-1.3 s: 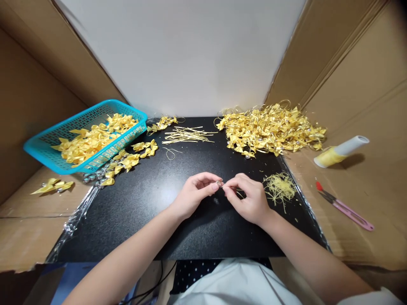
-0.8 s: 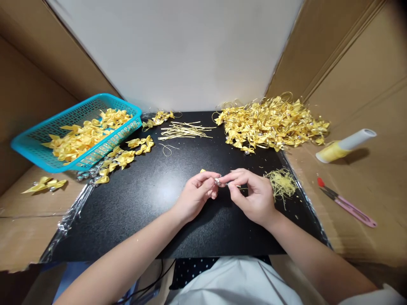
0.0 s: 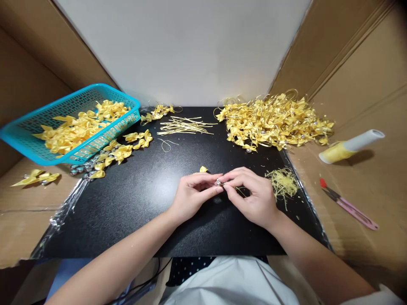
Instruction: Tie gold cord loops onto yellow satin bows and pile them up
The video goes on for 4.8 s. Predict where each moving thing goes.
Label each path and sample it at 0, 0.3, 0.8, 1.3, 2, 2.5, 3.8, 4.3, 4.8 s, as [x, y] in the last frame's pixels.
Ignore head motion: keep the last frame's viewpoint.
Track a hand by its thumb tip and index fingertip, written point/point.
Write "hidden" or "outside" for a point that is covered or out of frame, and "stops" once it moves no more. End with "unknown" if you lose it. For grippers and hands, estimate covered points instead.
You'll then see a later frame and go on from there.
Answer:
left hand: [223, 190]/[224, 180] [222, 190]/[224, 182] [223, 190]/[222, 181] [223, 188]/[222, 177] [220, 185]/[219, 180] [218, 184]/[217, 180] [219, 184]/[211, 183] [219, 184]/[215, 182] [215, 178]/[215, 176]
right hand: [229, 185]/[226, 193] [229, 185]/[226, 193] [226, 185]/[222, 193] [226, 184]/[222, 189] [228, 184]/[222, 189] [227, 186]/[221, 188] [227, 184]/[220, 189] [226, 182]/[219, 186] [225, 180]/[217, 181]

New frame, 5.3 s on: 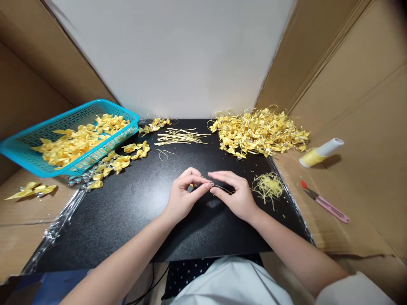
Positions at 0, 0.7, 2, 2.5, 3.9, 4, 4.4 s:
yellow satin bow: [192, 184] [192, 184] [192, 184] [200, 183] [210, 170] stops
small silver bell: [212, 184] [214, 189] [224, 221] [224, 221] [201, 193] [197, 188] [200, 177]
needle with yellow thread: [223, 187] [210, 177] [216, 173] [245, 151] [242, 152] [237, 164] [218, 183]
left hand: [211, 185]/[211, 186] [209, 164]/[204, 171] [188, 135]/[194, 134] [199, 184]/[198, 184] [208, 171]/[208, 173] stops
right hand: [211, 188]/[208, 178] [212, 185]/[209, 186] [205, 108]/[204, 125] unknown

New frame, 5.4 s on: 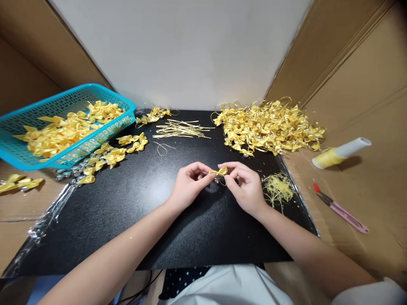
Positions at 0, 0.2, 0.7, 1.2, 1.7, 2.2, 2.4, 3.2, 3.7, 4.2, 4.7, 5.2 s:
needle with yellow thread: [223, 184] [222, 183] [222, 183] [221, 183] [226, 184] [232, 185] [230, 184] hidden hidden hidden hidden hidden
right hand: [225, 177]/[230, 189] [226, 177]/[231, 189] [226, 178]/[230, 190] [226, 178]/[229, 190] [225, 177]/[223, 187] [219, 184]/[224, 176] [220, 183]/[220, 180] [226, 181]/[222, 182] [226, 181]/[223, 182] [226, 181]/[221, 180] stops

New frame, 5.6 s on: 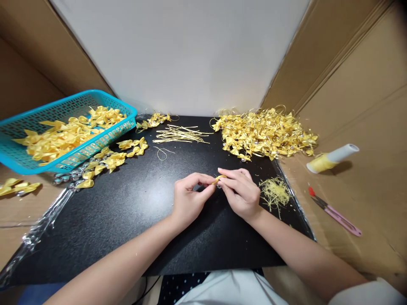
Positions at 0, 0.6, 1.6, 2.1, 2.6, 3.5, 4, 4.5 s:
yellow satin bow: [219, 179] [223, 182] [221, 181] [217, 178] [214, 183] [220, 180] [218, 183] [218, 189]
small silver bell: [219, 185] hidden hidden [216, 180] hidden hidden hidden [213, 193]
needle with yellow thread: hidden [219, 177] [286, 86] [231, 171] [227, 164] [227, 169] [238, 159] [208, 149]
right hand: [222, 184]/[218, 184] [220, 183]/[219, 183] outside/[365, 17] [232, 153]/[238, 158] [216, 184]/[216, 181] [219, 187]/[216, 186] [264, 108]/[263, 112] [206, 127]/[207, 126]

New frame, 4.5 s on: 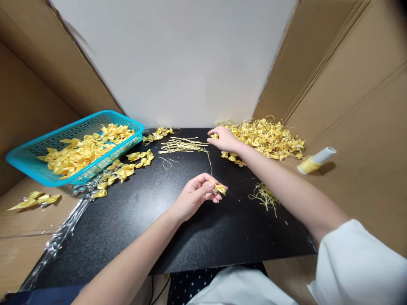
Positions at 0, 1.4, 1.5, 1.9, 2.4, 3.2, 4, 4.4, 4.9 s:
yellow satin bow: [219, 189] [224, 194] [225, 197] [222, 198] [221, 210] [218, 231] [218, 230] [220, 226] [220, 222]
small silver bell: [216, 191] hidden hidden hidden hidden [220, 234] [219, 233] [219, 230] [220, 226]
needle with yellow thread: [209, 157] [204, 175] [205, 175] [207, 177] [212, 182] stops
left hand: [217, 183]/[215, 187] [225, 197]/[222, 196] [225, 199]/[222, 199] [221, 199]/[219, 202] [215, 232]/[216, 231] [214, 202]/[210, 195] [216, 232]/[212, 227] [218, 226]/[214, 226] [211, 211]/[209, 209]
right hand: [206, 138]/[207, 137] [219, 180]/[239, 184] [221, 180]/[241, 185] [221, 179]/[238, 184] [204, 163]/[217, 165] [200, 139]/[209, 144] [218, 219]/[231, 236] [222, 219]/[225, 225] [223, 214]/[225, 218]

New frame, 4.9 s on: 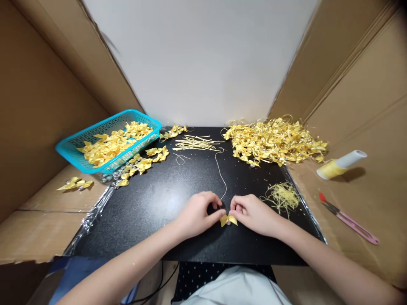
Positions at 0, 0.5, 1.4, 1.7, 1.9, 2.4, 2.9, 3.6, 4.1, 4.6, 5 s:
short gold cord: hidden hidden [201, 140] [225, 173] [226, 174] [223, 173] [224, 174] [227, 194] [230, 198] [231, 202] [231, 209]
left hand: [221, 207]/[218, 206] [190, 149]/[189, 146] [197, 141]/[196, 145] [215, 168]/[211, 173] [216, 173]/[213, 178] [211, 173]/[211, 175] [217, 176]/[214, 179] [224, 186]/[223, 183] [227, 192]/[229, 188] [230, 193]/[231, 194] [229, 197]/[231, 197]
right hand: [232, 212]/[234, 216] [233, 185]/[235, 188] [235, 183]/[233, 181] [237, 176]/[235, 168] [234, 178]/[234, 178] [238, 177]/[234, 177] [230, 186]/[230, 184] [235, 188]/[239, 189] [236, 188]/[240, 189] [231, 193]/[239, 191] [230, 198]/[239, 199]

